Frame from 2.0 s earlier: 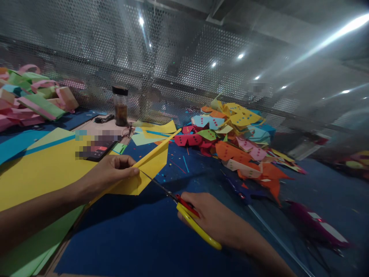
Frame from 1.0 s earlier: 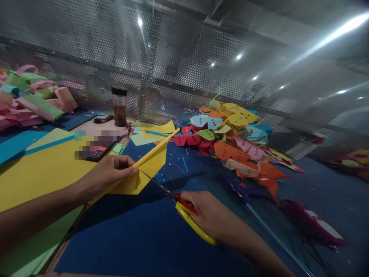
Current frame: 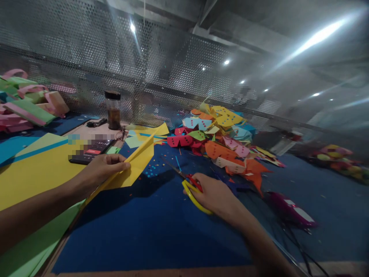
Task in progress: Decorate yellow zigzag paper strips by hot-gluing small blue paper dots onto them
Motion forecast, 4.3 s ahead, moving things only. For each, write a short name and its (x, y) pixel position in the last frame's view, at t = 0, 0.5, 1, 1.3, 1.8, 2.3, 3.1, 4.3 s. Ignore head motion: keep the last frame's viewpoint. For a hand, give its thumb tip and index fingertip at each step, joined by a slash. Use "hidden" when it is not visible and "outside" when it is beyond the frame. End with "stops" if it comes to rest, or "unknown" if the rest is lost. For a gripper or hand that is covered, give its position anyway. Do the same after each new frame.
folded yellow paper: (130, 168) (137, 184) (140, 212) (142, 213) (142, 211) (140, 214) (142, 214) (147, 210)
red and yellow scissors: (189, 183) (186, 170) stops
left hand: (134, 168)/(125, 168) (139, 183)/(130, 184) (140, 208)/(132, 210) (143, 204)/(137, 212) (140, 200)/(136, 201) (139, 200)/(135, 202) (131, 201)/(138, 216) (144, 207)/(142, 214)
right hand: (188, 186)/(194, 187) (190, 168)/(191, 166) (156, 201)/(153, 192) (159, 198)/(157, 199) (162, 196)/(157, 193) (151, 224)/(150, 219) (149, 221)/(150, 225) (156, 216)/(153, 222)

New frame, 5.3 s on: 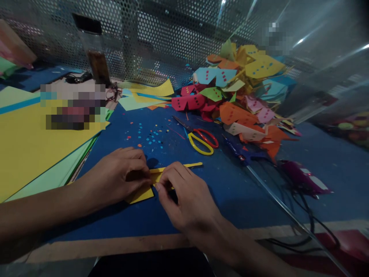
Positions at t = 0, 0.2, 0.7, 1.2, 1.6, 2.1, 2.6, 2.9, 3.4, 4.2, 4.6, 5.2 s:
right hand: (161, 183)/(161, 189) (162, 183)/(163, 190) (162, 183)/(162, 191) (162, 183)/(163, 192) (162, 184)/(161, 191) (160, 184)/(155, 183) (161, 188)/(152, 188) (164, 191)/(155, 193) (173, 199)/(158, 199) (171, 197)/(156, 195) (167, 192)/(150, 187) (176, 196)/(157, 192)

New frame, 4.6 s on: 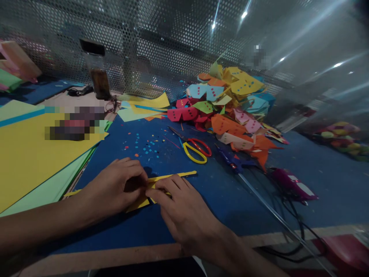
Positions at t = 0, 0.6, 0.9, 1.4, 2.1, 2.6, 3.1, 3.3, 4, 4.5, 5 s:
left hand: (144, 185)/(145, 189) (143, 184)/(145, 190) (145, 184)/(145, 189) (143, 185)/(144, 190) (147, 203)/(145, 200) (141, 196)/(139, 209) (141, 195)/(143, 206) (142, 195)/(144, 205) (140, 197)/(143, 207) (140, 197)/(140, 209) (137, 197)/(137, 212)
right hand: (161, 200)/(146, 196) (171, 204)/(152, 201) (164, 200)/(144, 195) (169, 203)/(154, 206) (167, 183)/(163, 184) (154, 183)/(151, 186) (153, 185)/(148, 187) (151, 186)/(147, 187) (153, 186)/(148, 186) (151, 189)/(149, 187) (151, 189)/(149, 187)

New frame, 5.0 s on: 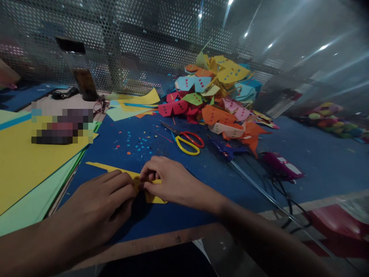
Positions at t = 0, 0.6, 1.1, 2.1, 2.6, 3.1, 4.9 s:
folded yellow paper: (141, 186) (138, 183) (135, 180) (133, 182) (133, 183) (138, 185) (142, 185)
left hand: (131, 193)/(132, 207) (128, 195)/(132, 210) (131, 204)/(129, 218) (128, 220)/(135, 214) (128, 226)/(134, 216) (127, 205)/(136, 210) unknown
right hand: (146, 184)/(143, 182) (145, 185)/(143, 181) (145, 190)/(143, 182) (146, 183)/(144, 182) (145, 184)/(143, 181) (146, 182)/(142, 182) (149, 176)/(145, 177)

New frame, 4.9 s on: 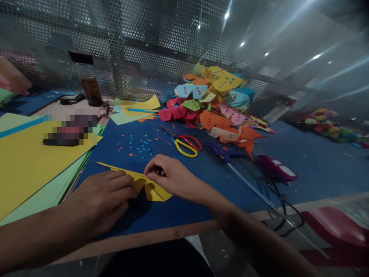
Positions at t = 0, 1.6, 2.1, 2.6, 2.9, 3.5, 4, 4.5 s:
folded yellow paper: (143, 184) (139, 161) (123, 153) (99, 142) (132, 130) (132, 154) (134, 157) (136, 148)
right hand: (149, 175)/(146, 177) (174, 147)/(169, 148) (152, 139)/(143, 139) (114, 153)/(123, 156) (143, 135)/(145, 139) (141, 151)/(140, 155) (142, 152)/(142, 157) (148, 142)/(147, 146)

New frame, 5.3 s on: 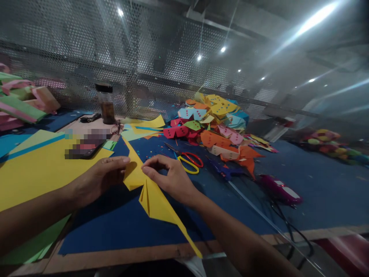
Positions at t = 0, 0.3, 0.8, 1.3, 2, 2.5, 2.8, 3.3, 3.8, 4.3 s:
folded yellow paper: (144, 185) (142, 190) (138, 201) (135, 216) (129, 210) (126, 208) (125, 206) (125, 207) (124, 208) (120, 208)
left hand: (134, 161)/(134, 164) (135, 160)/(134, 167) (138, 165)/(135, 172) (144, 181)/(137, 183) (143, 181)/(137, 182) (143, 178)/(137, 180) (143, 179)/(134, 181) (142, 180)/(136, 179) (141, 177)/(136, 178) (142, 174)/(135, 180)
right hand: (144, 168)/(142, 171) (140, 176)/(139, 176) (139, 171)/(141, 171) (135, 171)/(138, 172) (133, 171)/(140, 172) (135, 171)/(140, 174) (137, 173)/(139, 175) (136, 171)/(137, 174) (137, 175)/(134, 175) (141, 176)/(134, 174)

